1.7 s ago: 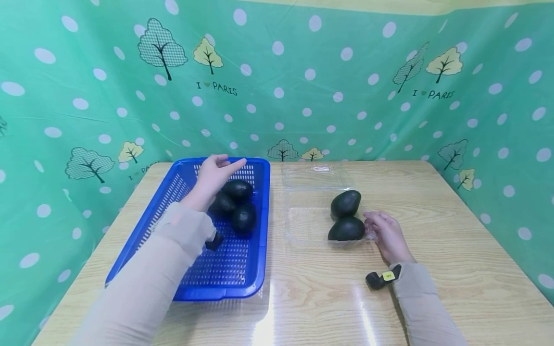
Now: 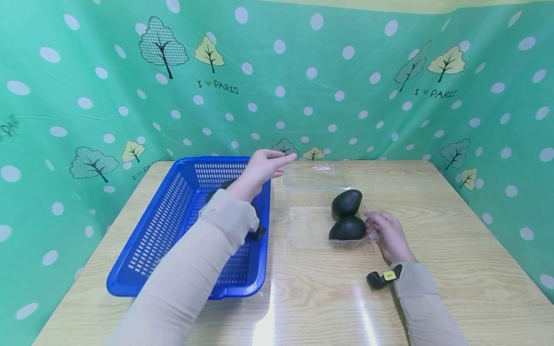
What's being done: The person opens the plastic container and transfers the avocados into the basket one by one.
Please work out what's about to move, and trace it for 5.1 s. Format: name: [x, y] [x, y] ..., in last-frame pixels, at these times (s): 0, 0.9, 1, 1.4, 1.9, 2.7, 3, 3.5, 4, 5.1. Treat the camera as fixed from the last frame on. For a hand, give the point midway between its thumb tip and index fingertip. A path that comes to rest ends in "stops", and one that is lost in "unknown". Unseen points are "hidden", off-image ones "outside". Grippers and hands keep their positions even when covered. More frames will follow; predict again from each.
left hand: [286, 155] [303, 163] [305, 166] [310, 177] [324, 183] [335, 190] [339, 194] [342, 196] [344, 203] [348, 191]

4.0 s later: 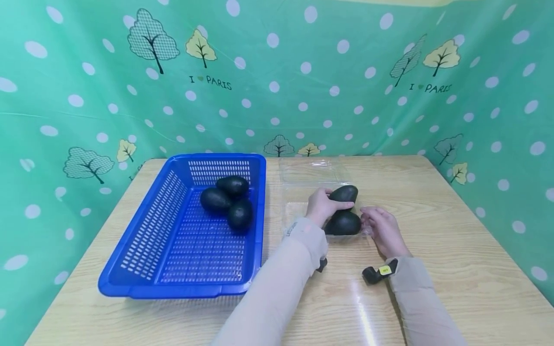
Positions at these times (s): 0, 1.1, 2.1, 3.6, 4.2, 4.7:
dark green avocado: [344, 197] [348, 191] [352, 174] [341, 164] [323, 157] [307, 156]
left hand: [342, 199] [346, 187] [350, 169] [338, 159] [320, 152] [305, 151]

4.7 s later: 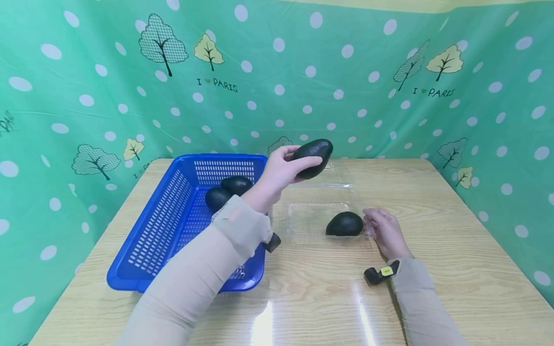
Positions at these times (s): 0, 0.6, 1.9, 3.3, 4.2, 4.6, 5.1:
dark green avocado: [311, 158] [293, 160] [259, 179] [236, 192] [226, 202] [222, 204] [217, 207]
left hand: [308, 152] [287, 155] [254, 174] [232, 190] [222, 199] [219, 201] [214, 205]

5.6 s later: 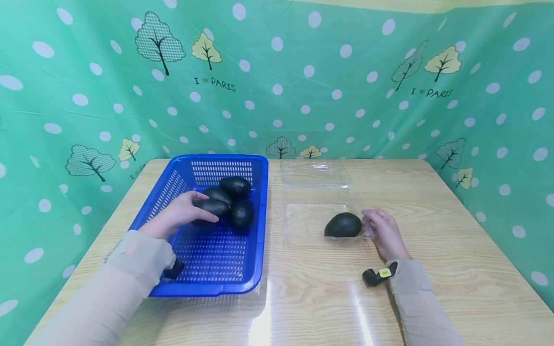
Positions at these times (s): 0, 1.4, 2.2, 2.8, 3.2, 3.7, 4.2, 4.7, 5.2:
left hand: [208, 209] [208, 216] [208, 217] [209, 207] [210, 198] [212, 189] [217, 183] [224, 177] [234, 174]

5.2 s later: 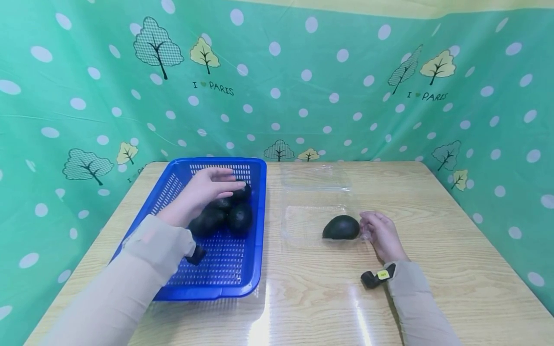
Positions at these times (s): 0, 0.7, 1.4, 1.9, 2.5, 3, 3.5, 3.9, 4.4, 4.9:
left hand: [233, 178] [248, 173] [275, 168] [295, 173] [310, 181] [318, 188] [327, 195] [335, 202] [339, 212] [339, 220]

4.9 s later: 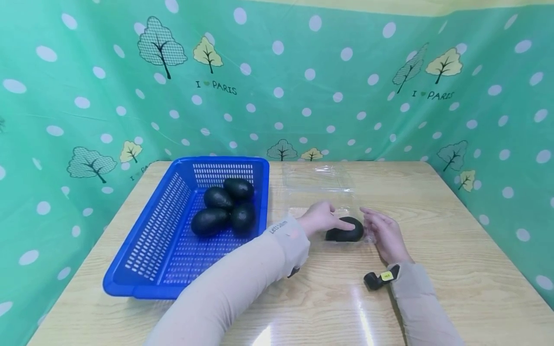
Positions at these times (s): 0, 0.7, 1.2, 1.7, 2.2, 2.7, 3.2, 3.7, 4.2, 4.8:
dark green avocado: [345, 230] [345, 229] [346, 229] [346, 228] [347, 225] [351, 220] [355, 212] [356, 205] [352, 192] [338, 181]
left hand: [342, 220] [344, 236] [345, 234] [348, 233] [350, 226] [355, 221] [358, 208] [359, 203] [353, 189] [339, 177]

